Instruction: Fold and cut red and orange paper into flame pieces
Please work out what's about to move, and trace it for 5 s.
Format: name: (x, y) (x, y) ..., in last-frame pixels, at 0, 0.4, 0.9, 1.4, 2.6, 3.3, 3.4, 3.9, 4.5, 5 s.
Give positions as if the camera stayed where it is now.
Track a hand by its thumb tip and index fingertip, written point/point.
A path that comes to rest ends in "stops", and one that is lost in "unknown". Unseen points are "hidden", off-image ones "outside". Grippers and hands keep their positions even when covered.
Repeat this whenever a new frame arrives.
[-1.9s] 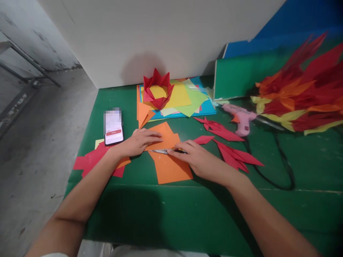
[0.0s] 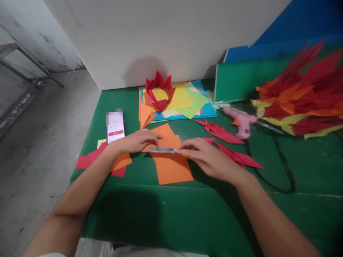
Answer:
yellow utility knife: (174, 151) (197, 130) (210, 131) stops
orange paper folded into a triangle: (161, 139) (159, 140) (153, 136) (158, 160) (146, 115) stops
orange paper sheet: hidden hidden (166, 144) (166, 144) (164, 144) (175, 162) (177, 165) stops
orange paper sheet: (174, 168) (174, 168) (174, 168) (174, 168) (174, 168) (189, 170) (193, 175) (197, 176) (200, 177) hidden
orange paper offcut strip: hidden hidden hidden (148, 170) (120, 163) stops
left hand: (152, 142)/(160, 146) (157, 151)/(163, 140) (144, 134)/(149, 130) (156, 161)/(154, 156) (138, 119)/(140, 115) (165, 166)/(169, 149) (166, 169)/(170, 151) (169, 170)/(166, 147) (172, 174)/(163, 157) (173, 172)/(163, 153)
right hand: (192, 154)/(173, 150) (199, 137)/(193, 131) (179, 149)/(171, 144) (173, 159)/(171, 154) (172, 156)/(166, 146) (191, 141)/(184, 136) (191, 140)/(184, 133) (181, 146)/(180, 140) (189, 142)/(188, 143) (175, 156)/(170, 156)

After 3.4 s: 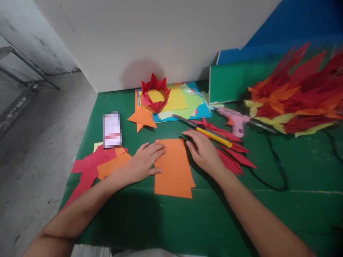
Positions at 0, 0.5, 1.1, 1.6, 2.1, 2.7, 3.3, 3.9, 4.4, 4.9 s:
orange paper sheet: (189, 176) (193, 177) (196, 177) hidden hidden hidden hidden hidden hidden hidden
left hand: (163, 170)/(167, 152) (166, 172)/(162, 149) (169, 175)/(160, 158) (170, 174)/(160, 155) (169, 173)/(161, 149) (169, 172)/(164, 149) (169, 172)/(163, 150) (169, 172)/(163, 151) stops
right hand: (187, 141)/(180, 134) (178, 147)/(176, 141) (185, 143)/(184, 144) (171, 158)/(167, 158) (168, 163)/(162, 161) (170, 165)/(163, 161) stops

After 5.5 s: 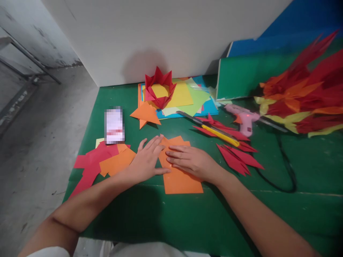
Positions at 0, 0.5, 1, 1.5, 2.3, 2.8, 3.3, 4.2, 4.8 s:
left hand: (172, 170)/(165, 151) (171, 171)/(165, 151) (171, 171)/(165, 151) (171, 171)/(165, 152) (171, 170)/(165, 151) (171, 170)/(166, 150) (171, 170)/(165, 152) (171, 171)/(164, 152) (167, 154)/(161, 153)
right hand: (174, 164)/(166, 161) (174, 164)/(166, 161) (174, 164)/(165, 161) (174, 164)/(166, 162) (174, 163)/(166, 162) (173, 150)/(168, 153) (177, 152)/(173, 153) (190, 158)/(200, 168) (183, 155)/(186, 154)

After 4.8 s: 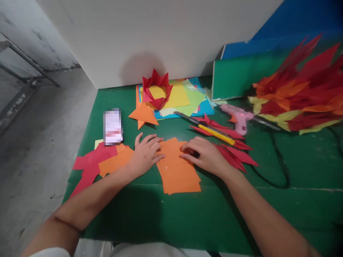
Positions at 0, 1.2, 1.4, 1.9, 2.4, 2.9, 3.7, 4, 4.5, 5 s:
orange paper sheet: (176, 165) (173, 152) (176, 159) (171, 155) (168, 149) (167, 147) stops
left hand: (165, 154)/(160, 153) (152, 141)/(157, 142) (153, 143)/(159, 147) (164, 153)/(167, 146) (162, 149)/(162, 151) (164, 149)/(163, 146) (159, 149)/(168, 150) stops
right hand: (180, 154)/(184, 153) (189, 154)/(189, 150) (189, 157)/(183, 159) (183, 161)/(173, 163) (180, 155)/(177, 158) (172, 147)/(179, 150) (176, 147)/(175, 142) (176, 147)/(178, 145) (176, 147)/(179, 148) (179, 147)/(181, 149)

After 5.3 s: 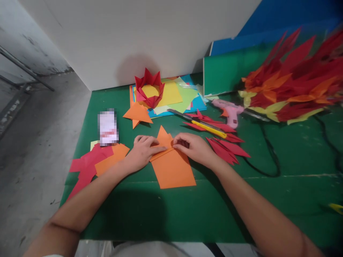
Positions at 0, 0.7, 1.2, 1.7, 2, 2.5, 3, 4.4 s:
right hand: (175, 145)/(176, 147) (171, 149)/(172, 155) (168, 155)/(162, 156) (162, 161)/(154, 160) (161, 164)/(149, 162) (165, 160)/(154, 158) (166, 161)/(154, 160) (174, 153)/(165, 156)

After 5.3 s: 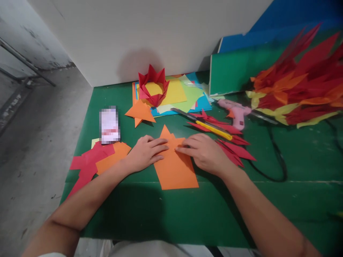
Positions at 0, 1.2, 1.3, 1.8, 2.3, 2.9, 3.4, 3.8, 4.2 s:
yellow utility knife: (204, 125) (202, 123) (203, 119) (188, 138) (188, 139) (188, 141) (186, 143) (183, 144) (177, 147)
orange paper sheet: (166, 141) (164, 142) (164, 142) (158, 140) stops
left hand: (166, 156)/(168, 148) (164, 155)/(165, 152) (164, 155)/(164, 151) (158, 151)/(157, 147) (151, 142)/(160, 142) stops
right hand: (191, 147)/(177, 150) (207, 126)/(204, 117) (209, 124)/(205, 113) (197, 138)/(183, 133) (189, 141)/(178, 139) (193, 142)/(178, 141) (189, 145)/(177, 145) (187, 148)/(175, 146) (182, 149)/(169, 148)

